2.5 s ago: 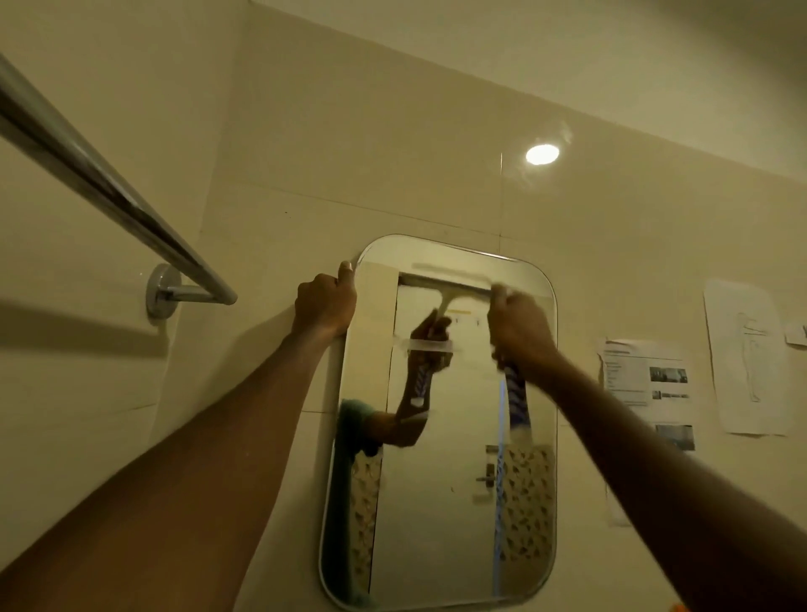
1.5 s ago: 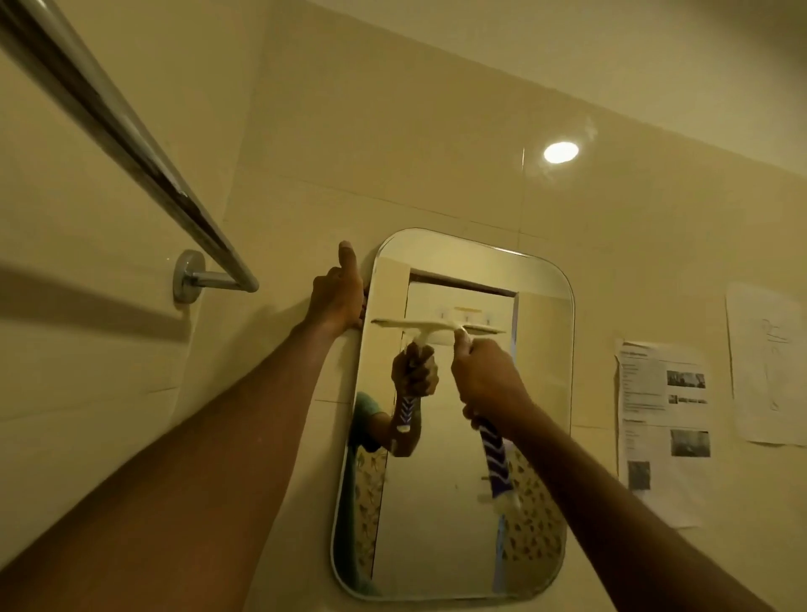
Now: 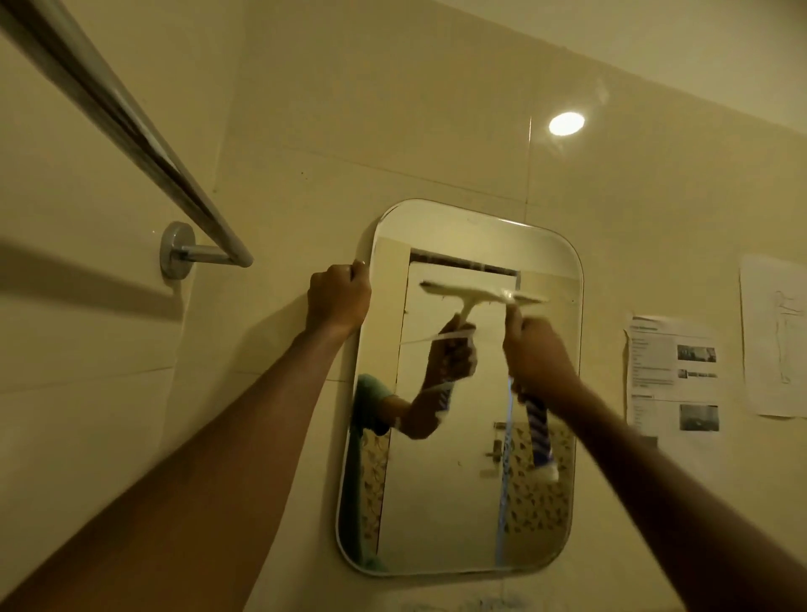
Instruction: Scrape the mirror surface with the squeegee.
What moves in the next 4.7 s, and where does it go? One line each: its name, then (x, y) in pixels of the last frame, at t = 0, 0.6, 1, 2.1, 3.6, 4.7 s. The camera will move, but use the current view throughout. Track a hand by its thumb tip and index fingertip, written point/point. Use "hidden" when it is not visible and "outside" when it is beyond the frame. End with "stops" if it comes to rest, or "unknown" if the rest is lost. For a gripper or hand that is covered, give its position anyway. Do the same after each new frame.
white squeegee with blue striped handle: (520, 341) (493, 264) (509, 295) (591, 378) (503, 450) (443, 479)
left hand: (355, 256)/(360, 297) (351, 263)/(362, 305) (351, 267)/(361, 303) (349, 290)/(358, 323) (348, 305)/(353, 339) (327, 290)/(359, 328)
right hand: (509, 304)/(501, 348) (484, 223)/(474, 249) (493, 258)/(491, 295) (565, 343)/(568, 383) (496, 424)/(486, 477) (430, 454)/(421, 494)

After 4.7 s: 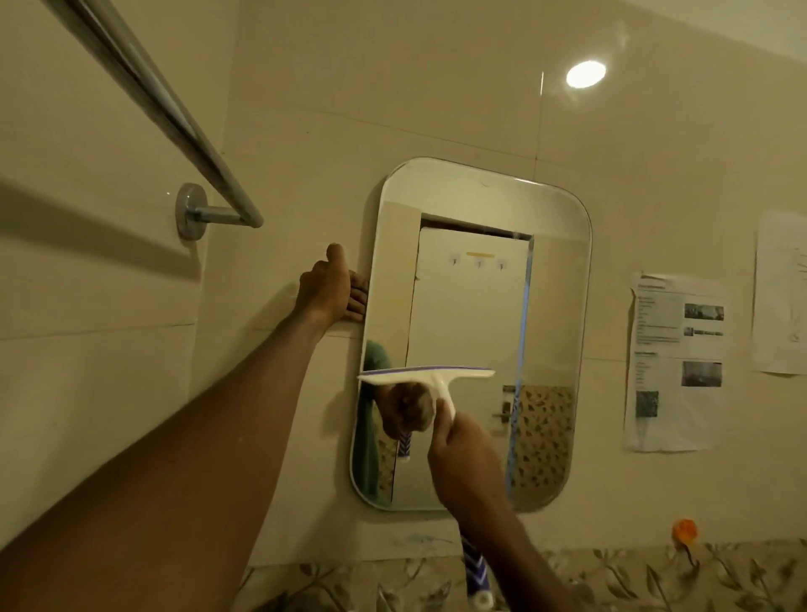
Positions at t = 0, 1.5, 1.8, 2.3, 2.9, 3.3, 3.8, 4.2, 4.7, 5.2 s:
white squeegee with blue striped handle: (448, 423) (567, 404) (544, 438) (489, 466) (455, 446) (434, 478) (502, 468) (550, 410) (573, 424) (532, 401)
left hand: (336, 249)/(368, 287) (357, 311)/(361, 343) (359, 310)/(361, 342) (355, 307)/(361, 343) (340, 293)/(365, 334) (340, 288)/(364, 338) (359, 319)/(356, 345) stops
right hand: (436, 401)/(427, 436) (561, 385)/(544, 421) (539, 421)/(519, 456) (483, 443)/(470, 495) (450, 427)/(436, 477) (422, 467)/(416, 509) (496, 455)/(484, 505) (547, 392)/(533, 435) (569, 404)/(550, 445) (530, 383)/(517, 429)

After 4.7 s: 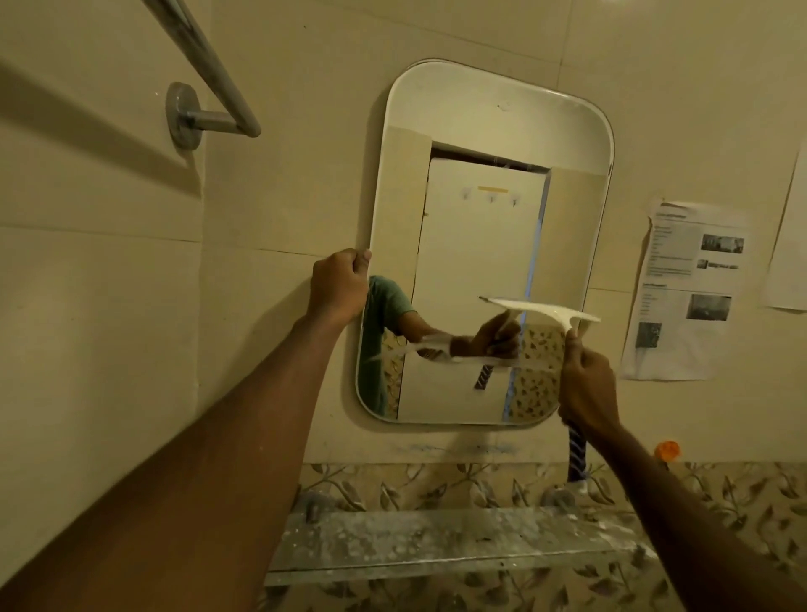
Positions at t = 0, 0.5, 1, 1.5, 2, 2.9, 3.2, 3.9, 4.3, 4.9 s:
white squeegee with blue striped handle: (572, 350) (533, 325) (483, 371) (448, 384) (502, 370) (556, 416) (561, 405) (559, 263) (545, 288) (487, 376)
right hand: (570, 330)/(547, 369) (533, 307)/(516, 351) (480, 356)/(469, 401) (444, 369)/(430, 413) (498, 357)/(484, 400) (554, 399)/(536, 443) (559, 391)/(536, 431) (556, 242)/(541, 288) (542, 265)/(529, 316) (481, 359)/(477, 406)

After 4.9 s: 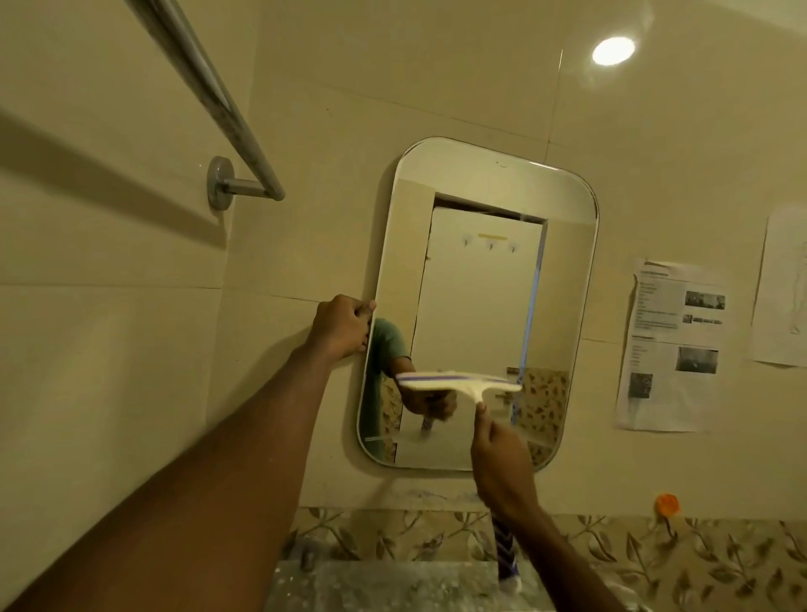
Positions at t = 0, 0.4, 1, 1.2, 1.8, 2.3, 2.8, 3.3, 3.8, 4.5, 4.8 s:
white squeegee with blue striped handle: (483, 423) (542, 229) (582, 217) (564, 280) (515, 338) (494, 377) (488, 404) (444, 449) (460, 484) (460, 483) (447, 474)
left hand: (373, 300)/(371, 320) (372, 301)/(372, 320) (373, 302)/(374, 319) (373, 302)/(373, 322) (372, 301)/(370, 321) (372, 308)/(371, 332) (372, 313)/(369, 340) (370, 320)/(367, 346) (368, 332)/(365, 358) (366, 352)/(367, 364) (365, 364)/(371, 379)
right hand: (477, 405)/(474, 452) (541, 189)/(526, 221) (574, 177)/(563, 216) (555, 248)/(546, 283) (514, 312)/(499, 356) (494, 355)/(483, 404) (484, 383)/(473, 430) (436, 446)/(428, 484) (449, 482)/(462, 494) (458, 483)/(473, 502) (447, 453)/(463, 484)

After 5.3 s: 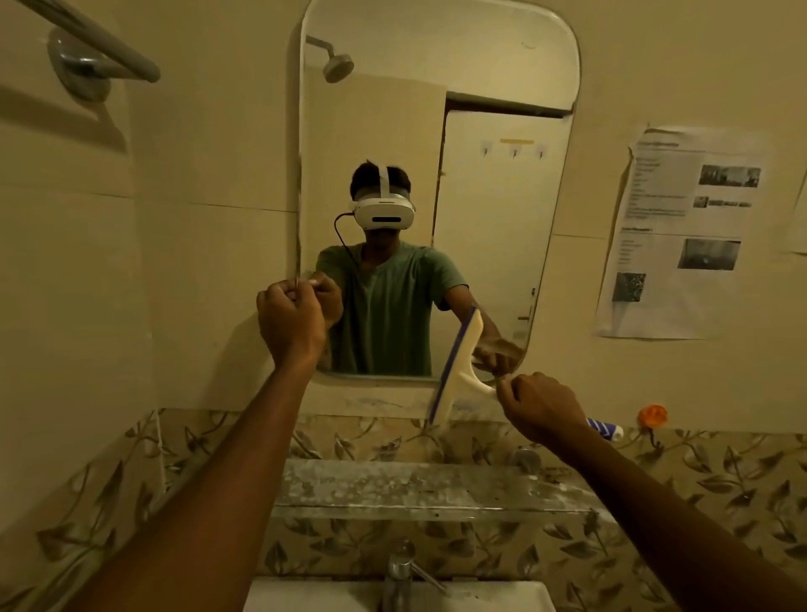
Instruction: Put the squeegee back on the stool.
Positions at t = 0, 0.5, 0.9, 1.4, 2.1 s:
white squeegee with blue striped handle: (498, 392) (560, 414) (612, 472) outside outside
left hand: (300, 281)/(296, 286) (370, 321)/(330, 296) (498, 393)/(482, 354) (685, 563)/(663, 515) outside
right hand: (501, 379)/(512, 404) (560, 409)/(566, 400) (619, 452)/(614, 505) outside outside

